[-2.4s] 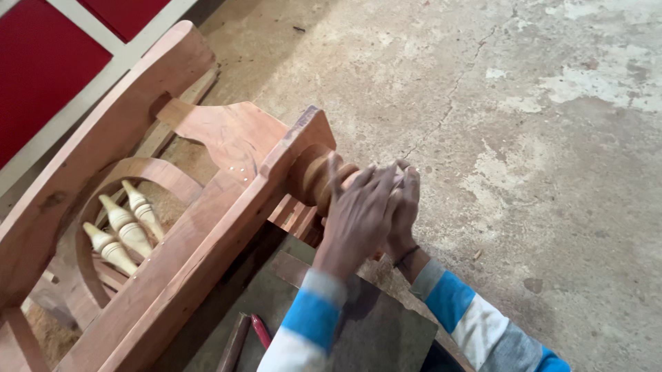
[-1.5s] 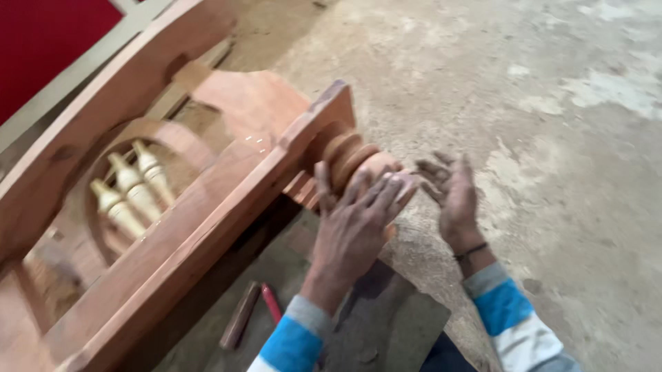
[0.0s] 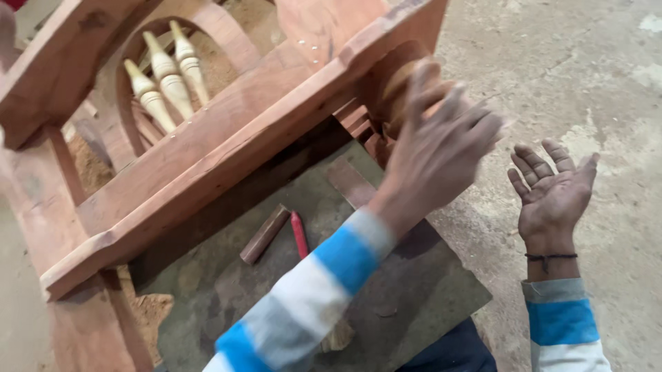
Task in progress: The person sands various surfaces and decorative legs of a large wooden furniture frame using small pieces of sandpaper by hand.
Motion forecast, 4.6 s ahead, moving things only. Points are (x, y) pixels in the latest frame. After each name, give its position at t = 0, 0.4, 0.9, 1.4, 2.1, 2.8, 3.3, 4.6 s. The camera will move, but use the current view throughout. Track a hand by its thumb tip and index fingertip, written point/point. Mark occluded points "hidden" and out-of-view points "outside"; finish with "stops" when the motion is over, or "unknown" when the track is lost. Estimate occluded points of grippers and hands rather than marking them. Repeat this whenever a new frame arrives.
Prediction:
small brown sandpaper piece: hidden (506, 132) (487, 165) (474, 177) (482, 133) (410, 102) (414, 65) (467, 53)
left hand: (491, 130)/(496, 120) (498, 150)/(495, 137) (462, 188)/(485, 163) (459, 197)/(477, 172) (419, 131)/(415, 130) (356, 125)/(353, 107) (348, 122)/(348, 104) (352, 125)/(355, 105)
right hand: (599, 156)/(543, 141) (602, 149)/(541, 133) (645, 135)/(577, 115) outside/(618, 111) (499, 131)/(495, 124) (427, 121)/(405, 104) (418, 73)/(425, 61) (465, 57)/(473, 55)

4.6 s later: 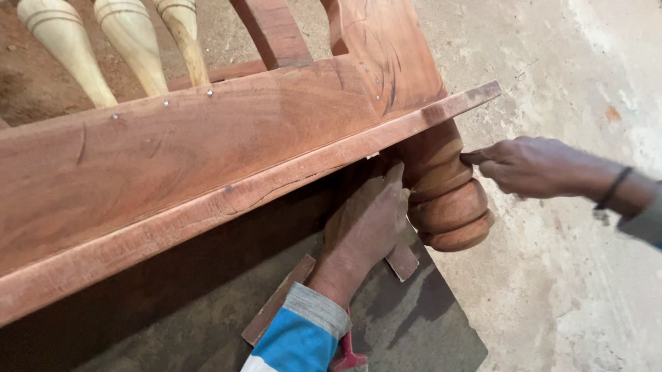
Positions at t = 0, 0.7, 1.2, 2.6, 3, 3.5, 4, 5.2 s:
small brown sandpaper piece: (473, 157) (492, 157) (490, 165) (468, 194) (450, 181) (458, 198) (447, 199) (429, 150)
left hand: (407, 193)/(398, 167) (405, 193)/(396, 169) (406, 191)/(396, 167) (402, 185)/(397, 167) (410, 185)/(413, 172) (440, 199)/(502, 120) (430, 193)/(490, 115) (427, 190)/(489, 106)
right hand: (482, 164)/(467, 157) (501, 145)/(485, 153) (489, 161)/(489, 139) (466, 212)/(468, 185) (459, 190)/(447, 186) (478, 211)/(451, 189) (467, 214)/(430, 193) (460, 165)/(429, 143)

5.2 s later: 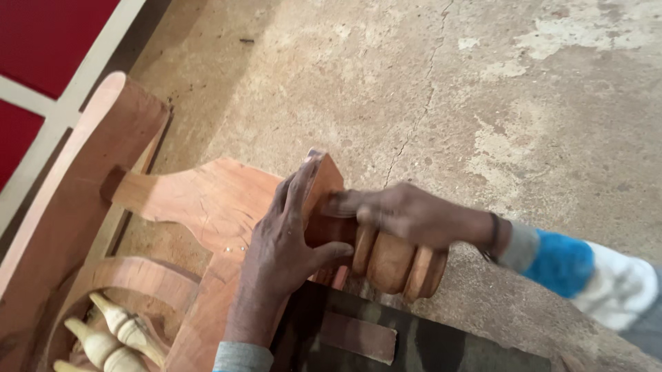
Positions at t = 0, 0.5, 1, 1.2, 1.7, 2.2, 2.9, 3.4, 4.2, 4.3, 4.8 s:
small brown sandpaper piece: (336, 206) (347, 191) (355, 184) (350, 181) (395, 158) (366, 179) (360, 186) (358, 193) (377, 172) (371, 183) (372, 171)
left hand: (351, 254)/(314, 153) (354, 247)/(317, 155) (365, 244)/(325, 149) (364, 246)/(323, 147) (369, 245)/(328, 147) (368, 242)/(324, 147) (366, 241)/(327, 147) (363, 233)/(326, 145) (371, 242)/(328, 147) stops
right hand: (364, 194)/(340, 188) (369, 199)/(356, 199) (356, 187)/(354, 191) (361, 190)/(385, 208) (381, 139)/(395, 165) (369, 186)/(369, 192) (358, 209)/(353, 187) (363, 206)/(362, 199) (368, 175)/(372, 192) (383, 191)/(391, 203) (375, 174)/(375, 193)

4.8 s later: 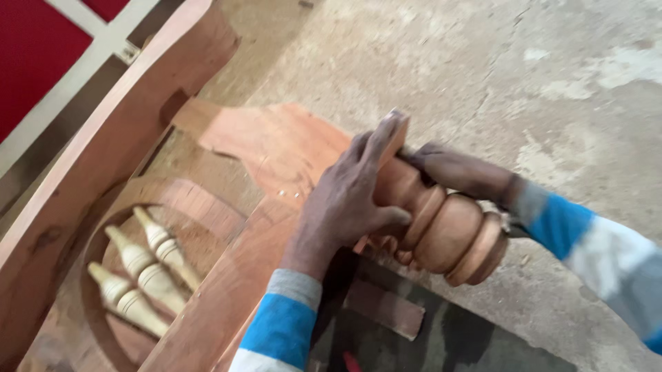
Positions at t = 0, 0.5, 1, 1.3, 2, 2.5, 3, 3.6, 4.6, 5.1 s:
small brown sandpaper piece: (408, 155) (411, 161) (412, 155) (421, 160) (442, 173) (452, 167) (418, 232) hidden (468, 183) (468, 179)
left hand: (406, 220)/(392, 112) (404, 218)/(387, 113) (405, 218)/(388, 108) (404, 217)/(391, 110) (400, 220)/(387, 109) (402, 215)/(387, 108) (404, 213)/(366, 105) (389, 219)/(367, 119) (397, 217)/(376, 108) (396, 218)/(370, 110)
right hand: (412, 159)/(405, 178) (424, 166)/(423, 189) (408, 169)/(405, 168) (422, 169)/(420, 188) (441, 179)/(440, 205) (449, 176)/(460, 200) (439, 263)/(424, 227) (449, 210)/(437, 223) (475, 180)/(469, 203) (466, 183)/(466, 203)

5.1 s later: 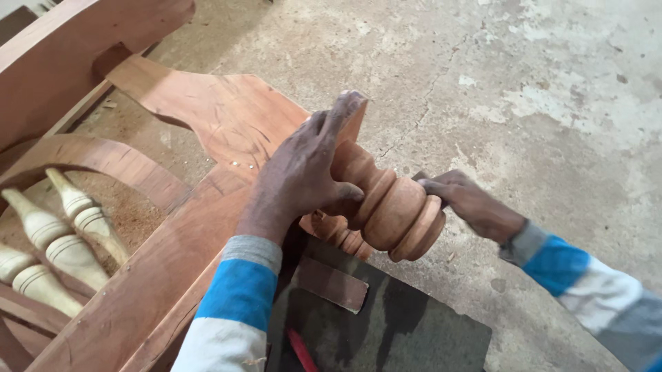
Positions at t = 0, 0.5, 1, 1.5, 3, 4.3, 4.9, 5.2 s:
small brown sandpaper piece: (421, 178) (418, 206) (421, 199) (424, 193) (398, 178) (385, 166) (389, 162) (389, 180)
left hand: (360, 198)/(351, 90) (362, 195)/(339, 86) (358, 199)/(343, 90) (355, 197)/(337, 88) (356, 195)/(333, 85) (357, 194)/(338, 86) (363, 196)/(348, 87) (360, 196)/(338, 88)
right hand: (419, 180)/(417, 200) (426, 232)/(423, 202) (394, 200)/(378, 212) (428, 204)/(430, 196) (402, 208)/(404, 204) (372, 213)/(390, 184) (395, 160)/(388, 172) (392, 195)/(388, 184)

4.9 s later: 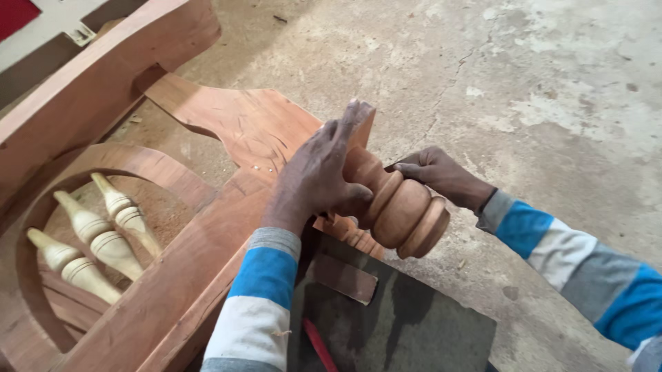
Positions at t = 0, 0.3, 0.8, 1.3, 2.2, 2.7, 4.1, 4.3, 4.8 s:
small brown sandpaper piece: (392, 167) (391, 182) (384, 186) (373, 191) (391, 184) hidden (420, 207) (412, 178) hidden
right hand: (397, 165)/(391, 177) (395, 196)/(390, 186) (400, 164)/(394, 178) (376, 219)/(369, 186) (399, 209)/(388, 175) (406, 180)/(397, 193) (426, 241)/(417, 210) (426, 199)/(408, 174) (411, 216)/(393, 205)

